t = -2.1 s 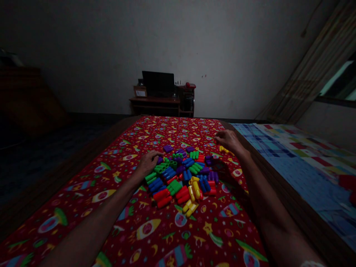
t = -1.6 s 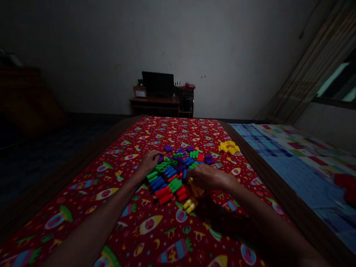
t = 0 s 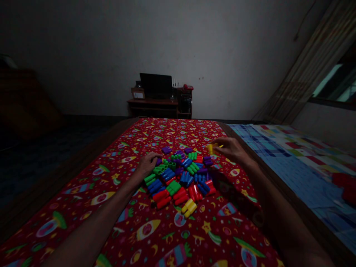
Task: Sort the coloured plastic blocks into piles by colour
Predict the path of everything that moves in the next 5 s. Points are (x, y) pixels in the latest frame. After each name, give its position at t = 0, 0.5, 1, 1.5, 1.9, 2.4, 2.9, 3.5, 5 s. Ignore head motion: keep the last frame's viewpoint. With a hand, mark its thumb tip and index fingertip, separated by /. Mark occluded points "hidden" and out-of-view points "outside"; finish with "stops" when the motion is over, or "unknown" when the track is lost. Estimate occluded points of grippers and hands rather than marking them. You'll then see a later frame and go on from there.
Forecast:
yellow block: (211, 149) (237, 154) stops
yellow block: (189, 208) (189, 208) (189, 208) (198, 173) (204, 150) (224, 148) hidden hidden hidden
purple block: (188, 151) (188, 151) (188, 151) (188, 151) (188, 151) (188, 151) (188, 151) (188, 151) (194, 146)
heap of mixed colour blocks: (179, 177) (179, 177) (179, 177) (179, 177) (179, 177) (179, 177) (176, 178) (175, 182) (175, 185)
left hand: (156, 159)/(162, 158) (156, 158)/(162, 158) (156, 159)/(162, 159) (156, 159)/(161, 159) (156, 158)/(162, 158) (156, 159)/(161, 159) (154, 155)/(158, 150) (154, 156)/(160, 156) (155, 157)/(160, 157)
right hand: (215, 149)/(210, 146) (240, 150)/(235, 148) (196, 200)/(190, 192) (185, 199)/(181, 199) (207, 150)/(201, 147) (226, 147)/(223, 148) (196, 156)/(189, 154) (190, 153)/(187, 153) (195, 149)/(195, 145)

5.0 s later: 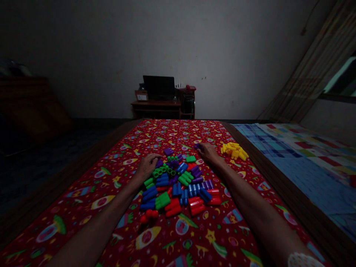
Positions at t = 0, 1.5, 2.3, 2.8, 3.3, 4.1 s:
purple block: (181, 158) (204, 146) hidden hidden hidden hidden
purple block: (174, 165) (174, 165) (197, 143) hidden hidden hidden
purple block: (168, 152) (168, 152) (168, 152) (168, 152) (174, 148) (203, 151)
right hand: (198, 150)/(198, 146) (205, 146)/(207, 145) (197, 145)/(195, 144) (192, 143)/(190, 146) (176, 152)/(171, 146) (200, 150)/(198, 150)

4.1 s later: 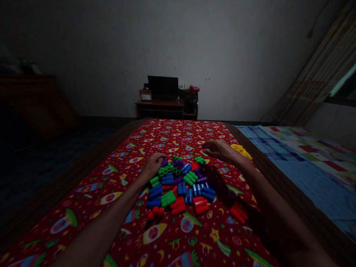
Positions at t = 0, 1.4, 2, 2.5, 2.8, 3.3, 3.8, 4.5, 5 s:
purple block: (199, 172) (198, 163) (219, 149) (218, 151) (215, 151) hidden hidden hidden hidden
purple block: hidden hidden (199, 175) (199, 175) (199, 175) (201, 167) (206, 147) hidden hidden
purple block: (210, 182) (210, 182) (210, 182) (210, 182) (210, 182) (210, 182) (210, 182) (205, 179) (218, 148)
right hand: (204, 151)/(202, 150) (196, 167)/(194, 163) (220, 146)/(220, 147) (221, 152)/(217, 152) (218, 150)/(217, 154) (201, 166)/(203, 165) (204, 150)/(207, 147) (199, 184)/(201, 182) (215, 143)/(216, 147)

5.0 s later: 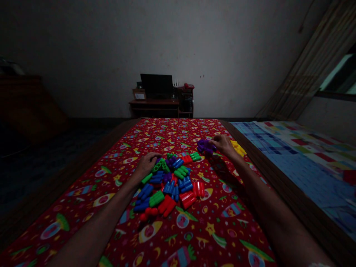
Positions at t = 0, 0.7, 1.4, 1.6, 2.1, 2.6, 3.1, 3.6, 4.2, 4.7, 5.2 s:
purple block: (172, 159) (171, 161) (209, 144) (208, 147) hidden hidden hidden hidden hidden hidden hidden
purple block: hidden hidden (168, 163) (168, 163) (169, 164) (175, 160) (208, 144) hidden hidden hidden hidden
purple block: (158, 160) (158, 160) (158, 160) (158, 160) (158, 161) (163, 159) (161, 164) (177, 156) (207, 145) hidden hidden
left hand: (156, 158)/(162, 157) (156, 158)/(162, 157) (156, 159)/(161, 157) (156, 158)/(162, 158) (162, 161)/(167, 160) (169, 161)/(170, 160) (161, 166)/(158, 164) (176, 158)/(175, 156) (146, 157)/(150, 154) (148, 157)/(152, 156) (148, 157)/(152, 157)
right hand: (209, 140)/(211, 144) (170, 166)/(167, 159) (209, 140)/(208, 143) (208, 143)/(207, 144) (173, 169)/(169, 170) (174, 162)/(169, 159) (209, 143)/(205, 139) (179, 156)/(175, 155) (208, 144)/(207, 142) (206, 157)/(209, 142) (202, 158)/(207, 146)

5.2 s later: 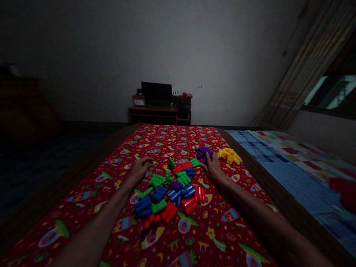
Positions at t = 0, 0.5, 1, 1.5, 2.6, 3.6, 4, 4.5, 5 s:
purple block: (176, 186) (176, 186) (176, 186) (176, 186) hidden (200, 147) hidden hidden hidden
right hand: (201, 165)/(206, 153) (200, 161)/(203, 150) (196, 167)/(190, 160) (193, 168)/(188, 163) (174, 191)/(175, 192) (202, 145)/(200, 146) (200, 154)/(199, 155) (197, 162)/(194, 160) (195, 159)/(196, 159)

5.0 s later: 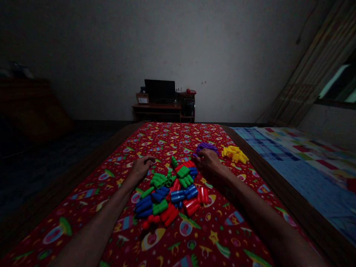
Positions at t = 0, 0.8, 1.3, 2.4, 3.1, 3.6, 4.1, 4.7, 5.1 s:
red block: (203, 195) (203, 195) (203, 195) (203, 193) (243, 173) (247, 172) (252, 178) stops
red block: (192, 206) (192, 206) (192, 206) (192, 206) (192, 206) (192, 206) (185, 204) (245, 172) (243, 180)
heap of mixed colour blocks: (172, 194) (172, 194) (171, 193) (165, 190) (162, 192) stops
left hand: (152, 161)/(156, 160) (151, 161)/(156, 160) (151, 160)/(156, 159) (178, 209)/(186, 193) (138, 179)/(144, 169) (128, 177)/(131, 169) (129, 181)/(135, 173) (130, 182)/(137, 177) (131, 182)/(139, 178)
right hand: (198, 157)/(199, 158) (209, 149)/(208, 152) (175, 159)/(172, 163) (203, 199)/(197, 191) (240, 175)/(238, 168) (246, 174)/(244, 166) (187, 203)/(179, 196) (243, 167)/(243, 167) (194, 170)/(192, 171)

